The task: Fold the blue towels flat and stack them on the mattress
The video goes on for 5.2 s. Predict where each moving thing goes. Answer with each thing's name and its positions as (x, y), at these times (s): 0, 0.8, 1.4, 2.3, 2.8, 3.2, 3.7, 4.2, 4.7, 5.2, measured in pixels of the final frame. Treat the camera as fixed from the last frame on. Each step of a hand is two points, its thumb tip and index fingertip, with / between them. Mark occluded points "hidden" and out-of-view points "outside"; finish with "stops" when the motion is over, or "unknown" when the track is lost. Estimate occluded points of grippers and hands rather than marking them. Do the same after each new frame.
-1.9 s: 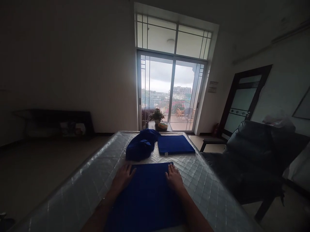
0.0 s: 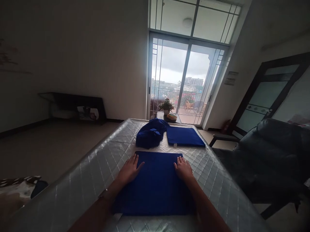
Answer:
left hand: (144, 164)/(138, 156) (142, 163)/(136, 155) (183, 175)/(180, 164) unknown
right hand: (175, 163)/(178, 158) (173, 169)/(179, 161) (175, 172)/(177, 162) (176, 173)/(179, 164) (176, 177)/(179, 167) (178, 179)/(178, 169) (178, 177)/(179, 167) (178, 193)/(181, 180) stops

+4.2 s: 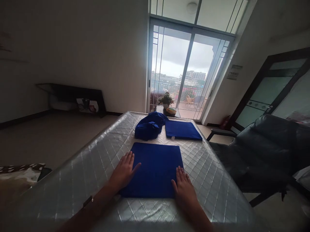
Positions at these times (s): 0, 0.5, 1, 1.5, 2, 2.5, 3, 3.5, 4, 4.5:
left hand: (142, 166)/(136, 155) (170, 195)/(171, 174) (127, 190)/(124, 173) (134, 182)/(132, 166) (174, 176)/(173, 162) (140, 170)/(136, 159) (138, 168)/(135, 159) (172, 173)/(171, 159) (157, 159)/(153, 151) (141, 153)/(135, 148)
right hand: (173, 180)/(177, 169) (175, 181)/(176, 170) (174, 180)/(177, 169) (173, 168)/(175, 159) (174, 169)/(175, 160) (173, 168)/(176, 159) (172, 158)/(174, 151) stops

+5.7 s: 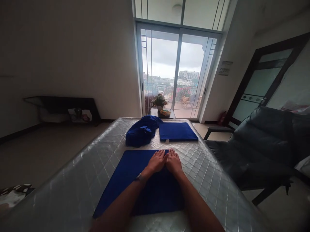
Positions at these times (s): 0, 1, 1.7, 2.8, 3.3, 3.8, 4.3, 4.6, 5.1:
left hand: (168, 157)/(167, 152) (134, 156)/(129, 151) (163, 167)/(161, 157) (131, 161)/(126, 154) (167, 178)/(166, 165) (125, 177)/(122, 165) (126, 176)/(121, 165) (160, 186)/(159, 170) (143, 189)/(141, 173)
right hand: (167, 157)/(169, 150) (166, 156)/(168, 150) (167, 161)/(169, 154) (168, 169)/(171, 160) (168, 169)/(171, 160) (168, 168)/(171, 160) (168, 180)/(171, 169) stops

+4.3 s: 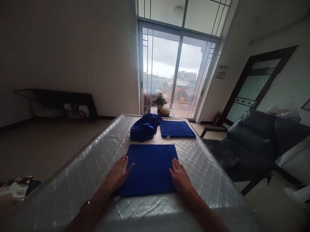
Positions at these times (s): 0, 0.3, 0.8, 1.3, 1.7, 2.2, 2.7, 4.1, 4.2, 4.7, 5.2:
left hand: (134, 165)/(128, 157) (165, 173)/(162, 161) (150, 176)/(146, 164) (134, 183)/(129, 170) (176, 191)/(175, 172) (129, 190)/(130, 175) (128, 191)/(127, 176) (132, 174)/(128, 162) (133, 172)/(127, 162) (174, 164)/(172, 153) (138, 159)/(131, 151)
right hand: (170, 169)/(173, 160) (171, 169)/(173, 160) (171, 169)/(173, 160) (171, 179)/(173, 168) (172, 184)/(170, 174) (172, 182)/(174, 171) (170, 173)/(172, 163) (169, 158)/(171, 151) stops

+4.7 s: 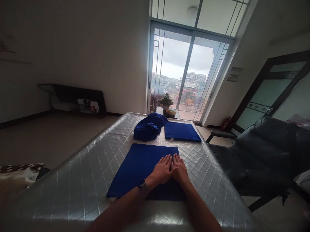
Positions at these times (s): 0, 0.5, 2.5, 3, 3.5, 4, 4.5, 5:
left hand: (176, 169)/(174, 157) (138, 159)/(133, 151) (146, 149)/(140, 143) (143, 149)/(136, 144) (141, 148)/(134, 144) (175, 163)/(174, 153) (143, 155)/(137, 148) (141, 155)/(135, 149)
right hand: (172, 163)/(173, 156) (171, 162)/(174, 155) (171, 153)/(174, 147) (171, 153)/(174, 147) (170, 157)/(174, 151) stops

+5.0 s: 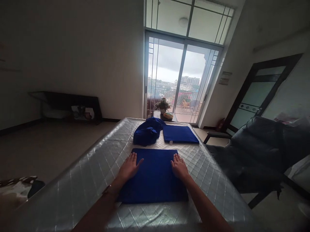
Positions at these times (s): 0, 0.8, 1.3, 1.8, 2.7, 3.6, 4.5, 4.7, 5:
left hand: (142, 159)/(135, 154) (176, 171)/(173, 160) (137, 170)/(131, 161) (147, 174)/(145, 163) (127, 193)/(128, 177) (176, 185)/(177, 170) (137, 185)/(134, 171) (137, 184)/(132, 171) (166, 171)/(163, 161)
right hand: (172, 161)/(174, 155) (173, 167)/(173, 159) (172, 167)/(174, 159) (171, 189)/(174, 177) (173, 189)/(173, 177) (174, 180)/(174, 170) (171, 170)/(173, 162) (171, 166)/(173, 159) (172, 167)/(173, 160)

